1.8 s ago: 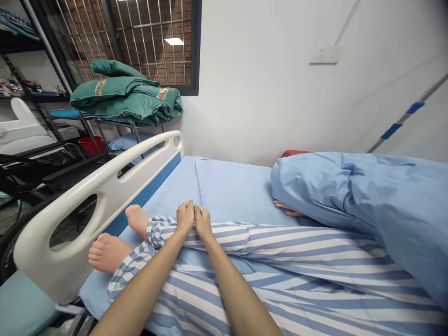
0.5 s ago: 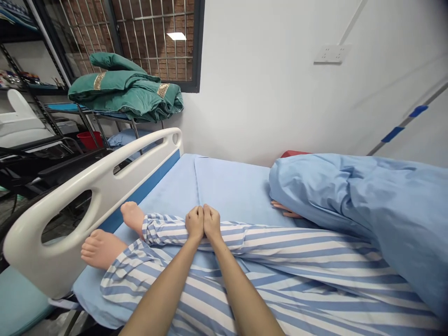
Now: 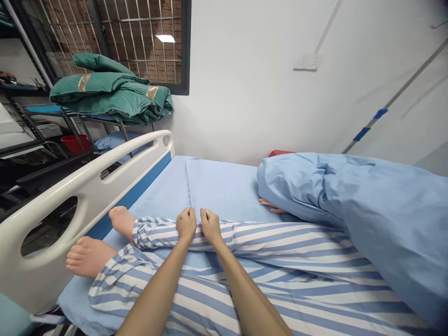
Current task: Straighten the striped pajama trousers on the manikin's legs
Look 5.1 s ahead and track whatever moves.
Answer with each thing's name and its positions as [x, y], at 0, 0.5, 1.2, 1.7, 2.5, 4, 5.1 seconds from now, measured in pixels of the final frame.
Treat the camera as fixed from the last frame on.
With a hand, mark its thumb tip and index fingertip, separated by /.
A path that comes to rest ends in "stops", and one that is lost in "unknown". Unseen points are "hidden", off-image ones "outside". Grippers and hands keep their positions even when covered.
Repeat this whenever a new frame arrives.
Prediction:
blue and white striped pajama trousers: [245, 273] [242, 273] [242, 271] [244, 273] [245, 272] [256, 274] [252, 276]
left hand: [191, 209]/[195, 216] [203, 205]/[205, 214] [209, 209]/[211, 218] [222, 208]/[224, 217] [236, 209]/[239, 218] [265, 206]/[270, 218] unknown
right hand: [202, 208]/[203, 220] [211, 206]/[209, 217] [220, 206]/[219, 218] [228, 203]/[227, 213] [243, 203]/[243, 213] [276, 204]/[275, 217] [298, 208]/[289, 213]

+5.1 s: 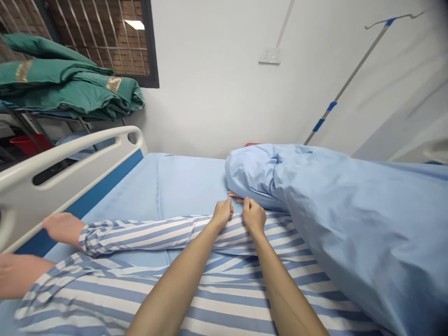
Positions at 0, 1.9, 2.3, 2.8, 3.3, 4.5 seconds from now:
blue and white striped pajama trousers: [206, 269] [165, 263] [169, 263] [175, 263] [178, 261] [180, 261]
right hand: [250, 199]/[245, 204] [131, 207]/[132, 220] [126, 208]/[127, 220] [134, 210]/[134, 222] [134, 208]/[134, 220] [150, 207]/[152, 219]

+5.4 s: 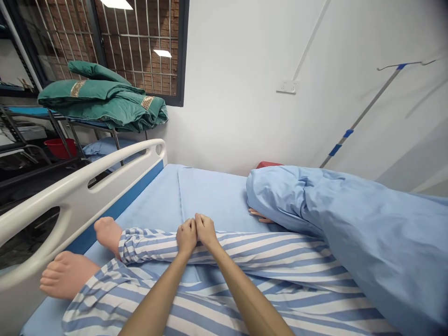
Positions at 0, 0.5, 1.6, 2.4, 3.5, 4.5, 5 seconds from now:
blue and white striped pajama trousers: [221, 280] [226, 283] [233, 281] [239, 284] [239, 283] [212, 291] [198, 311]
left hand: [193, 219]/[195, 229] [208, 217]/[209, 224] [221, 218]/[224, 228] [236, 215]/[237, 228] [247, 220]/[249, 227] [135, 262]/[129, 280] [126, 261]/[129, 272]
right hand: [197, 214]/[197, 226] [213, 215]/[209, 224] [227, 214]/[225, 225] [241, 215]/[237, 225] [255, 215]/[254, 227] [231, 227]/[231, 238] [124, 276]/[119, 289]

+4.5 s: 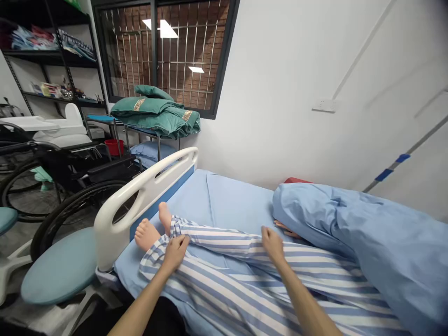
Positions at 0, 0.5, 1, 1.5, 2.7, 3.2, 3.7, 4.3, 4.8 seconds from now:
blue and white striped pajama trousers: [245, 271] [237, 277] [238, 279] [245, 281] [258, 287] [255, 284] [266, 290] [278, 291] [272, 297]
left hand: [188, 236]/[184, 247] [182, 234]/[183, 243] [187, 240]/[189, 249] [204, 243]/[205, 256] [241, 261]/[239, 275] [243, 267]/[241, 280] [261, 273]/[259, 288] [297, 296]/[294, 311] [268, 279]/[265, 298]
right hand: [261, 228]/[260, 237] [185, 242]/[179, 250] [190, 239]/[186, 250] [210, 243]/[206, 254] [253, 267]/[249, 280] [262, 273]/[259, 287] [291, 287]/[287, 303] [329, 302]/[322, 318] [335, 313]/[320, 320]

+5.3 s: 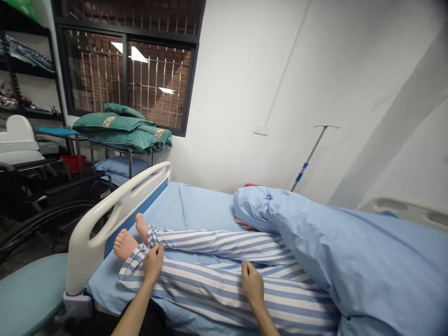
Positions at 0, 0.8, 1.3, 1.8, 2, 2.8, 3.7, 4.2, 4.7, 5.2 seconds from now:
blue and white striped pajama trousers: [214, 265] [210, 257] [213, 260] [212, 256] [211, 261] [212, 263] [214, 262] [216, 260] [225, 258] [226, 262]
left hand: [162, 244]/[161, 255] [164, 240]/[165, 245] [163, 244]/[165, 245] [174, 240]/[175, 248] [174, 242]/[175, 251] [185, 249]/[183, 258] [187, 245]/[185, 255] [202, 250]/[201, 261] [219, 248]/[218, 258] [223, 251]/[220, 261]
right hand: [241, 259]/[240, 270] [167, 238]/[162, 248] [169, 237]/[164, 247] [178, 240]/[173, 249] [178, 240]/[174, 250] [193, 247]/[190, 258] [203, 246]/[203, 259] [210, 247]/[209, 259] [224, 247]/[221, 257] [242, 254]/[241, 267]

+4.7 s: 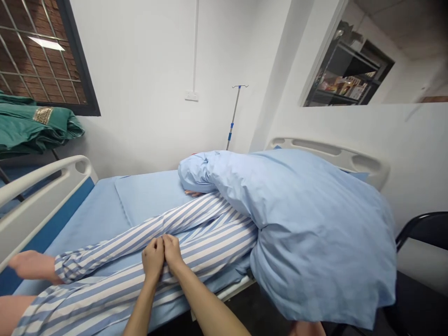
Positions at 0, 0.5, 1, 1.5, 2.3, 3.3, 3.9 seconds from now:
blue and white striped pajama trousers: [167, 246] [168, 249] [172, 244] [166, 246] [161, 256] [129, 273] [143, 264]
left hand: [158, 240]/[160, 250] [164, 239]/[163, 252] [185, 237]/[185, 249] [195, 234]/[195, 245] [135, 250]/[132, 263] [80, 268]/[91, 277] [96, 265]/[105, 272]
right hand: [163, 236]/[162, 247] [182, 233]/[184, 245] [196, 225]/[198, 236] [201, 224]/[203, 235] [213, 224]/[217, 233] [84, 274]/[88, 286] [117, 258]/[125, 268]

